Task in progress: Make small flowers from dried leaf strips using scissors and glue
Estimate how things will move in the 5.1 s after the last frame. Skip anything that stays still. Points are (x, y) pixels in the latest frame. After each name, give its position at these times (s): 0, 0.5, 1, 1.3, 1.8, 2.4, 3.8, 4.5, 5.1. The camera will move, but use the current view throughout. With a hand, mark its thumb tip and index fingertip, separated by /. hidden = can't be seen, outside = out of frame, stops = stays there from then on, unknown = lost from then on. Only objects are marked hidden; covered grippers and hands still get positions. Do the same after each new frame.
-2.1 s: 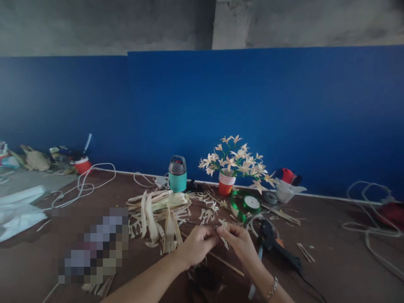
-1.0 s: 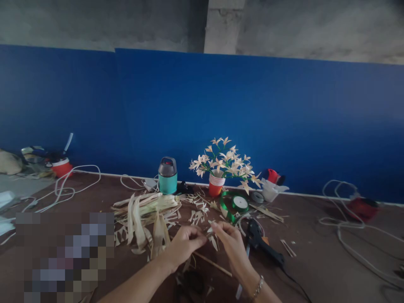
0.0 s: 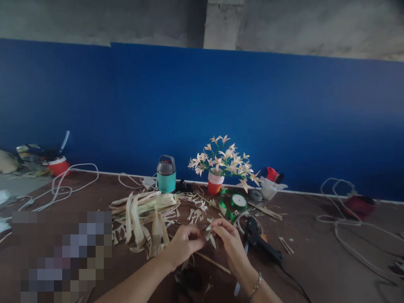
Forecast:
left hand: (205, 242)/(204, 247) (201, 232)/(204, 233) (200, 229)/(204, 232) (199, 229)/(203, 232) (199, 232)/(202, 236) (197, 231)/(199, 235) (210, 241)/(203, 244) (203, 235)/(206, 241) (208, 239)/(206, 244)
right hand: (212, 226)/(213, 230) (209, 224)/(208, 227) (206, 229)/(202, 232) (207, 230)/(205, 233) (207, 233)/(206, 236) (203, 234)/(207, 239) (206, 230)/(211, 237) (212, 221)/(212, 225) (213, 222)/(219, 232)

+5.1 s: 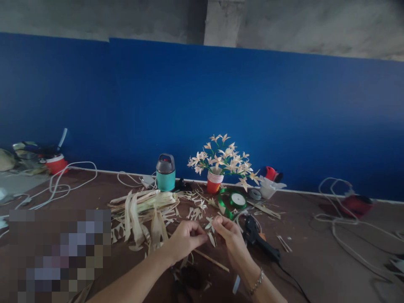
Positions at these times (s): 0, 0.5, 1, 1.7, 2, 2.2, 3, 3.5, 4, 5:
small dried-leaf flower piece: (210, 229) (205, 228) (207, 224) (200, 230) (208, 228) (209, 231) (205, 229) (205, 230) (205, 227) (204, 226)
left hand: (207, 238)/(205, 242) (198, 233)/(198, 237) (204, 221)/(200, 243) (196, 233)/(200, 234) (200, 232)/(207, 232) (203, 235)/(212, 235) (200, 228)/(204, 230) (200, 233)/(205, 233) (198, 230)/(202, 233) (197, 233)/(203, 226)
right hand: (212, 220)/(218, 231) (209, 222)/(217, 232) (211, 224)/(214, 230) (202, 233)/(204, 238) (206, 233)/(210, 239) (207, 238)/(209, 242) (205, 228)/(208, 235) (205, 230)/(207, 234) (206, 233)/(201, 228) (206, 234)/(205, 223)

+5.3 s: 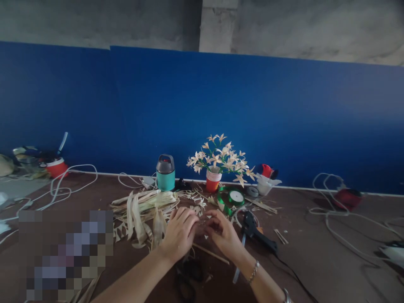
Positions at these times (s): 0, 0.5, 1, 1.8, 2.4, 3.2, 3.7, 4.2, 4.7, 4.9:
right hand: (207, 229)/(206, 217) (208, 229)/(205, 219) (210, 228)/(203, 222) (209, 226)/(205, 227) (208, 227)/(203, 230) (206, 227)/(203, 231) (209, 224)/(206, 227) (208, 228)/(203, 232) (209, 226)/(206, 230) (205, 228)/(202, 232)

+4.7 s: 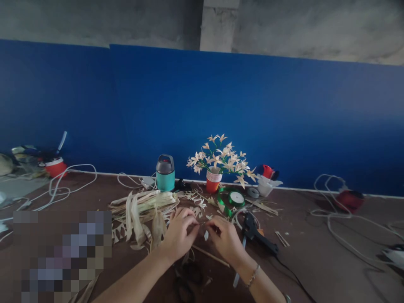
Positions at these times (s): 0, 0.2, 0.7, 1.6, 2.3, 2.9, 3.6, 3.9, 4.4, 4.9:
small dried-leaf flower piece: (202, 224) (202, 223) (204, 218) (205, 223) (203, 221) (203, 222) (203, 223) (185, 210) (183, 201) (200, 217)
left hand: (196, 225)/(199, 228) (199, 220)/(200, 226) (199, 218)/(202, 217) (199, 228)/(202, 232) (205, 225)/(207, 234) (203, 229)/(203, 237) (203, 228)/(204, 235) (189, 210)/(190, 215) (185, 203)/(185, 206) (201, 217)/(202, 223)
right hand: (209, 228)/(206, 232) (204, 230)/(202, 234) (206, 221)/(204, 225) (209, 222)/(210, 230) (206, 224)/(203, 226) (205, 223)/(205, 229) (204, 222)/(207, 231) (190, 245)/(191, 245) (184, 250)/(182, 245) (262, 245)/(256, 228)

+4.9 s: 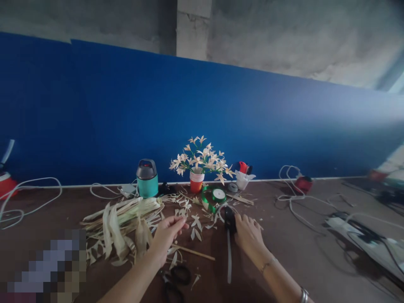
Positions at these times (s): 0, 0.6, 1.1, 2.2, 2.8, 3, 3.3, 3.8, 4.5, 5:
small dried-leaf flower piece: (186, 218) (190, 225) (189, 224) (180, 217) (189, 225) (189, 227) (189, 227) (180, 217) stops
black hot glue gun: (230, 221) (206, 212) (204, 216) (199, 225) (209, 215) (209, 215) (210, 215) (199, 225) stops
left hand: (186, 218)/(187, 224) (192, 227)/(190, 234) (189, 227)/(190, 233) (180, 217)/(183, 220) (188, 228)/(191, 231) (185, 229)/(189, 233) (186, 230)/(190, 235) (179, 218)/(182, 220) stops
right hand: (242, 233)/(237, 220) (195, 219)/(194, 218) (192, 221)/(194, 224) (194, 228)/(197, 226) (196, 219)/(199, 224) (197, 219)/(199, 222) (197, 218)/(200, 221) (193, 228)/(196, 225) (193, 230)/(195, 227) (194, 229)/(195, 234)

